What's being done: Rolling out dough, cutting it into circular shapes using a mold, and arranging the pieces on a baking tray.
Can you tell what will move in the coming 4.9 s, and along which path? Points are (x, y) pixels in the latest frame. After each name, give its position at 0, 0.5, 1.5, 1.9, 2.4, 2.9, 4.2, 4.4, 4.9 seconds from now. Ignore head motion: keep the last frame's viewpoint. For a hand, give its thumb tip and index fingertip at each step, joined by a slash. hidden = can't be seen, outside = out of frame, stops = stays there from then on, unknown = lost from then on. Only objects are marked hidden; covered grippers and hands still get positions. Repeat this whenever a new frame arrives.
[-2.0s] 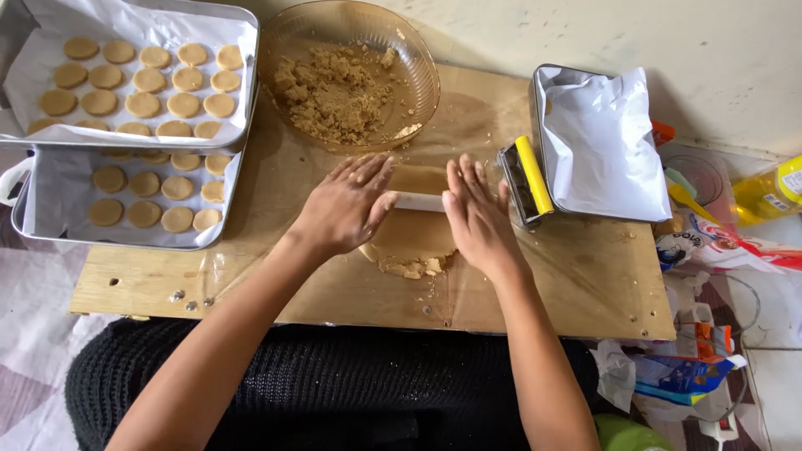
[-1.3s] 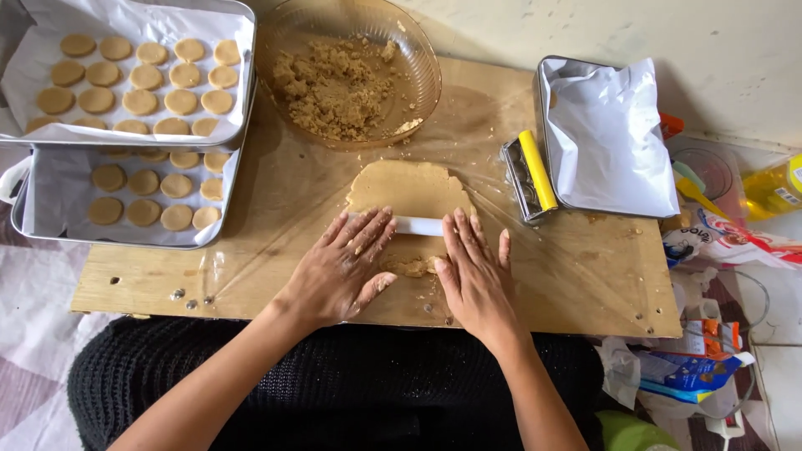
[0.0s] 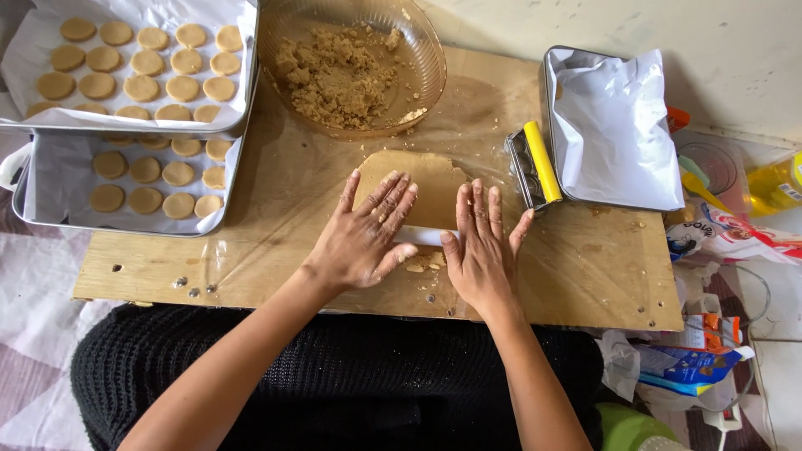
white rolling pin: (420, 236) (412, 230) (412, 200) (414, 181) (416, 176) (418, 163) (411, 194) (406, 199) (414, 210)
left hand: (419, 250)/(417, 187) (395, 279)/(395, 224) (382, 249)/(385, 200) (396, 208)/(389, 160) (397, 227)/(389, 179) (400, 189)/(392, 152) (397, 236)/(393, 191) (390, 255)/(388, 209) (397, 236)/(388, 188)
right hand: (443, 232)/(463, 189) (429, 274)/(438, 229) (430, 237)/(442, 198) (430, 192)/(443, 160) (432, 221)/(443, 182) (439, 172)/(443, 149) (442, 219)/(448, 182) (446, 242)/(446, 201) (438, 222)/(446, 180)

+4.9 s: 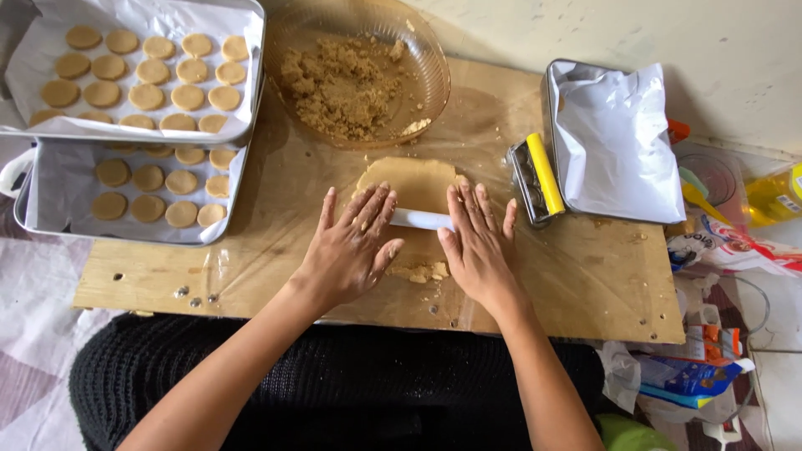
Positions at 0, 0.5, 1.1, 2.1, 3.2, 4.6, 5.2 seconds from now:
white rolling pin: (419, 219) (415, 238) (418, 240) (419, 210) (417, 220) (416, 254) (416, 227)
left hand: (401, 246)/(393, 197) (398, 282)/(392, 227) (398, 275)/(388, 218) (405, 244)/(399, 197) (404, 282)/(401, 228) (405, 296)/(404, 240) (414, 246)/(408, 193)
right hand: (442, 231)/(450, 189) (453, 262)/(449, 222) (446, 251)/(455, 208) (431, 239)/(442, 197) (433, 264)/(443, 219) (444, 273)/(447, 229) (432, 231)/(444, 194)

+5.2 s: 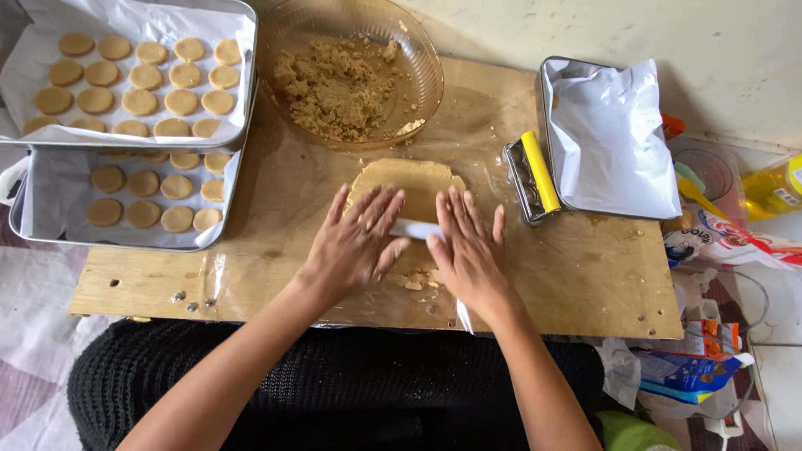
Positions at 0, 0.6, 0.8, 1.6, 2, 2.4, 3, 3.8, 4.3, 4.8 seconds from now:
white rolling pin: (412, 228) (412, 218) (414, 206) (415, 187) (417, 172) (417, 172) (414, 174) (415, 197) (414, 210) (414, 237)
left hand: (411, 246)/(403, 194) (410, 271)/(397, 214) (410, 246)/(398, 193) (402, 240)/(389, 190) (403, 202)/(390, 163) (365, 181)/(371, 164) (363, 197)/(379, 167) (390, 228)/(385, 188) (388, 212)/(381, 167) (386, 294)/(382, 238)
right hand: (428, 232)/(440, 194) (428, 264)/(439, 221) (428, 236)/(439, 196) (438, 233)/(442, 196) (439, 190)/(442, 161) (467, 188)/(454, 162) (462, 204)/(449, 167) (439, 223)/(445, 184) (453, 219)/(455, 181) (444, 281)/(446, 235)

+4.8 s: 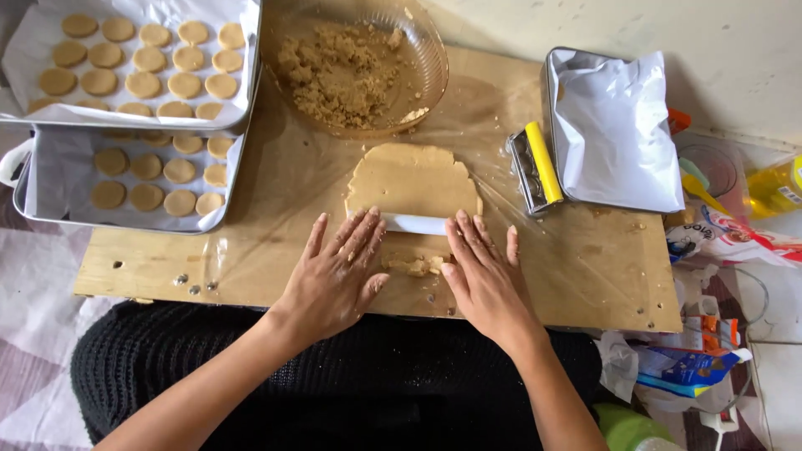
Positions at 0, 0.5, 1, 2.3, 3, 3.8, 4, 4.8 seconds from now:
white rolling pin: (416, 224) (416, 194) (418, 209) (414, 226) (415, 247) (450, 228) (500, 209) (503, 187)
left hand: (387, 280)/(384, 225) (395, 206)/(387, 157) (399, 254)/(389, 197) (393, 294)/(391, 238) (390, 281)/(392, 233) (397, 204)/(406, 203) (470, 157)/(469, 156) (488, 147)/(510, 139)
right hand: (445, 269)/(448, 223) (439, 198)/(450, 160) (439, 228)/(448, 189) (443, 277)/(449, 232) (448, 269)/(446, 228) (489, 259)/(492, 236) (513, 245)/(528, 225) (535, 173)/(552, 171)

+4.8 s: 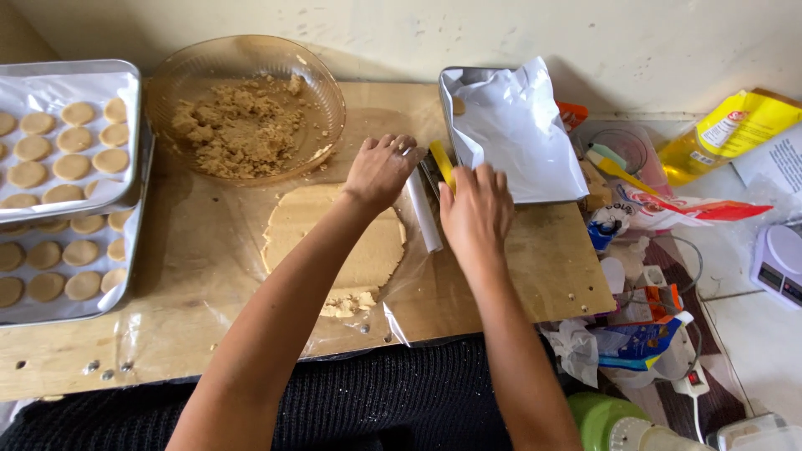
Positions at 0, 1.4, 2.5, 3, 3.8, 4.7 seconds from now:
white rolling pin: (421, 204) (406, 197) stops
metal cookie cutter with yellow handle: (445, 179) (370, 189) (328, 202) (333, 204) (337, 204) (335, 231)
left hand: (399, 169)/(416, 158) (342, 172)/(342, 178) (303, 203)/(302, 199) (307, 196)/(303, 200) (308, 204)/(304, 199) (308, 234)/(304, 220)
right hand: (442, 187)/(456, 182) (385, 190)/(380, 173) (337, 207)/(331, 190) (356, 197)/(354, 192) (360, 203)/(356, 193) (362, 230)/(351, 216)

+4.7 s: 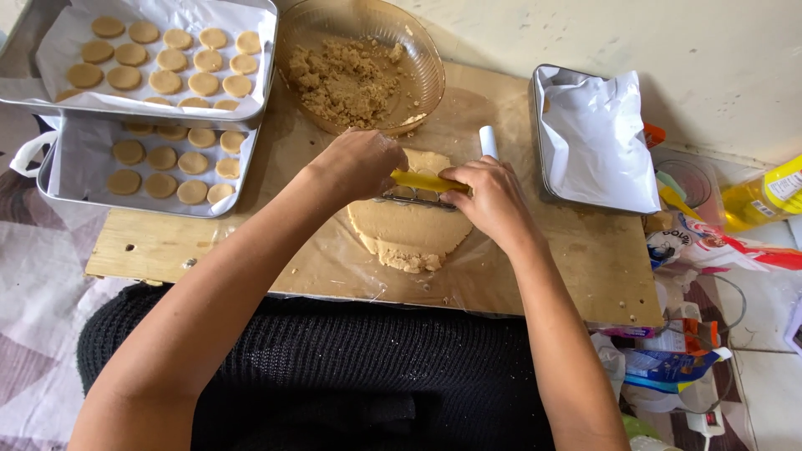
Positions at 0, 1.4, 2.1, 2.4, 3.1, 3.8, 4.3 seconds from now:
metal cookie cutter with yellow handle: (422, 188) (418, 193) (416, 194) (419, 192) (429, 189) (422, 214) (420, 217)
left hand: (395, 186)/(392, 173) (391, 187)/(395, 177) (383, 177)/(381, 183) (395, 194)/(392, 182) (402, 188)/(403, 177) (389, 207)/(396, 207) (391, 215)/(399, 205)
right hand: (448, 192)/(441, 177) (439, 189)/(444, 189) (444, 196)/(444, 195) (439, 193)/(443, 181) (448, 196)/(446, 174) (438, 221)/(436, 202) (439, 219)/(437, 204)

